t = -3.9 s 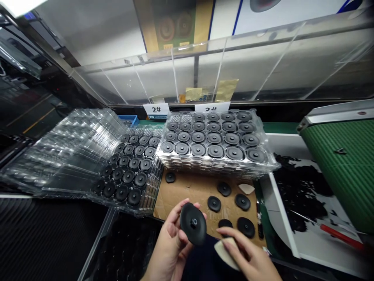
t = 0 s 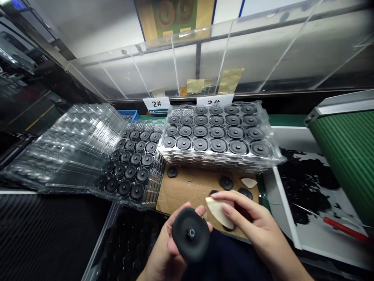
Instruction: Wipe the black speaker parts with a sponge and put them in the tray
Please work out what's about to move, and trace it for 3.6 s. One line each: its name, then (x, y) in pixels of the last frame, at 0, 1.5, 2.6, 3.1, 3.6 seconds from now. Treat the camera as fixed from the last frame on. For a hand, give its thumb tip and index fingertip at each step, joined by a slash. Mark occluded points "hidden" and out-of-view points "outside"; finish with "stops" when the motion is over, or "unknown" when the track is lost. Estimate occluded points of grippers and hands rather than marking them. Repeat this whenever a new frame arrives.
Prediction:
black oval speaker part: (191, 234) (195, 220) hidden (196, 231) (200, 225)
cream wedge sponge: (220, 212) (234, 222) (195, 213) (229, 222) hidden
left hand: (175, 247)/(189, 206) (184, 227)/(192, 196) unknown
right hand: (219, 204)/(211, 200) (232, 212)/(222, 208) (205, 220)/(188, 219) (228, 211)/(221, 204) unknown

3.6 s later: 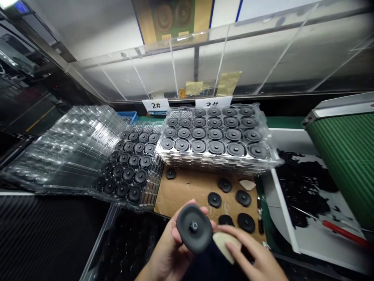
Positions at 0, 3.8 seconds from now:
black oval speaker part: (194, 228) (198, 245)
left hand: (178, 229)/(190, 204) (180, 251)/(197, 212)

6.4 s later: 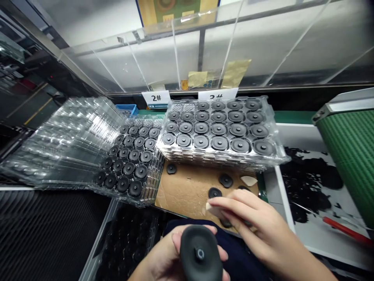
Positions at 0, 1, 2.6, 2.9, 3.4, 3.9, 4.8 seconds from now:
black oval speaker part: (200, 254) (201, 243) hidden (176, 235) (188, 201) (194, 205) (216, 243)
cream wedge sponge: (215, 210) (202, 220) (183, 222) (208, 224) (226, 225) (228, 206) (282, 274)
left hand: (188, 236)/(214, 230) (190, 248)/(201, 212) unknown
right hand: (226, 210)/(208, 204) (222, 238)/(201, 229) (199, 232)/(182, 224) (213, 214)/(206, 209) (210, 201)/(208, 201) (206, 206)/(207, 208) (249, 255)/(241, 256)

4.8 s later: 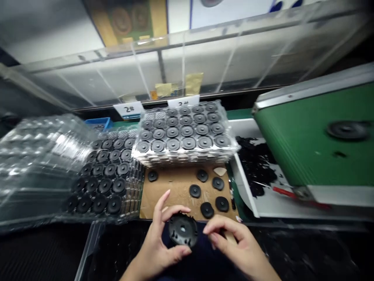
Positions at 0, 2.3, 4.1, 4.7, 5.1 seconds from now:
black oval speaker part: (348, 130) (348, 130) (178, 194) (183, 211) (181, 210)
cream wedge sponge: (230, 237) hidden (199, 198) (186, 197) (155, 194)
left hand: (187, 250)/(168, 193) (178, 239)/(178, 234) (162, 184)/(166, 175) (167, 200)/(172, 179) (174, 197)/(179, 192)
right hand: (208, 232)/(203, 235) (270, 200)/(267, 198) (195, 187)/(190, 185) (186, 197)/(173, 193) (165, 192)/(153, 195)

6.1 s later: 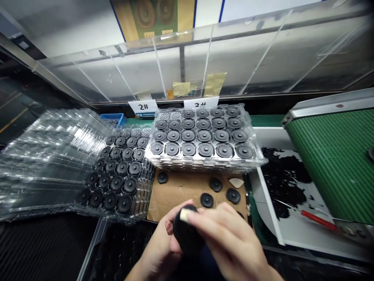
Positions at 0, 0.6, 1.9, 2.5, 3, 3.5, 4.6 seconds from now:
black oval speaker part: (188, 231) (182, 222) (175, 225) (179, 227) (182, 228) (182, 235) (183, 212)
cream wedge sponge: (188, 215) (209, 211) hidden (205, 242) (215, 208) (164, 205) (213, 213)
left hand: (177, 242)/(189, 203) (171, 236)/(175, 194) (170, 248)/(166, 196) (168, 257)/(172, 200) (166, 241)/(177, 198) (172, 217)/(185, 201) (170, 216)/(174, 191)
right hand: (215, 226)/(198, 211) (214, 208)/(207, 199) unknown

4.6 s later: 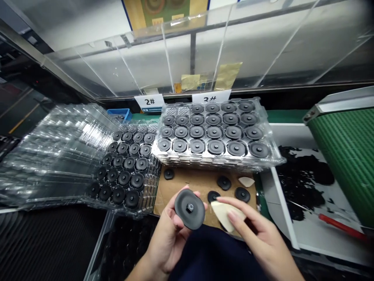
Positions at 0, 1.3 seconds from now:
black oval speaker part: (190, 208) (198, 228)
cream wedge sponge: (227, 215) (190, 197)
left hand: (182, 218)/(184, 190) (188, 237)/(204, 205)
right hand: (226, 210)/(216, 202) (206, 204)/(192, 200)

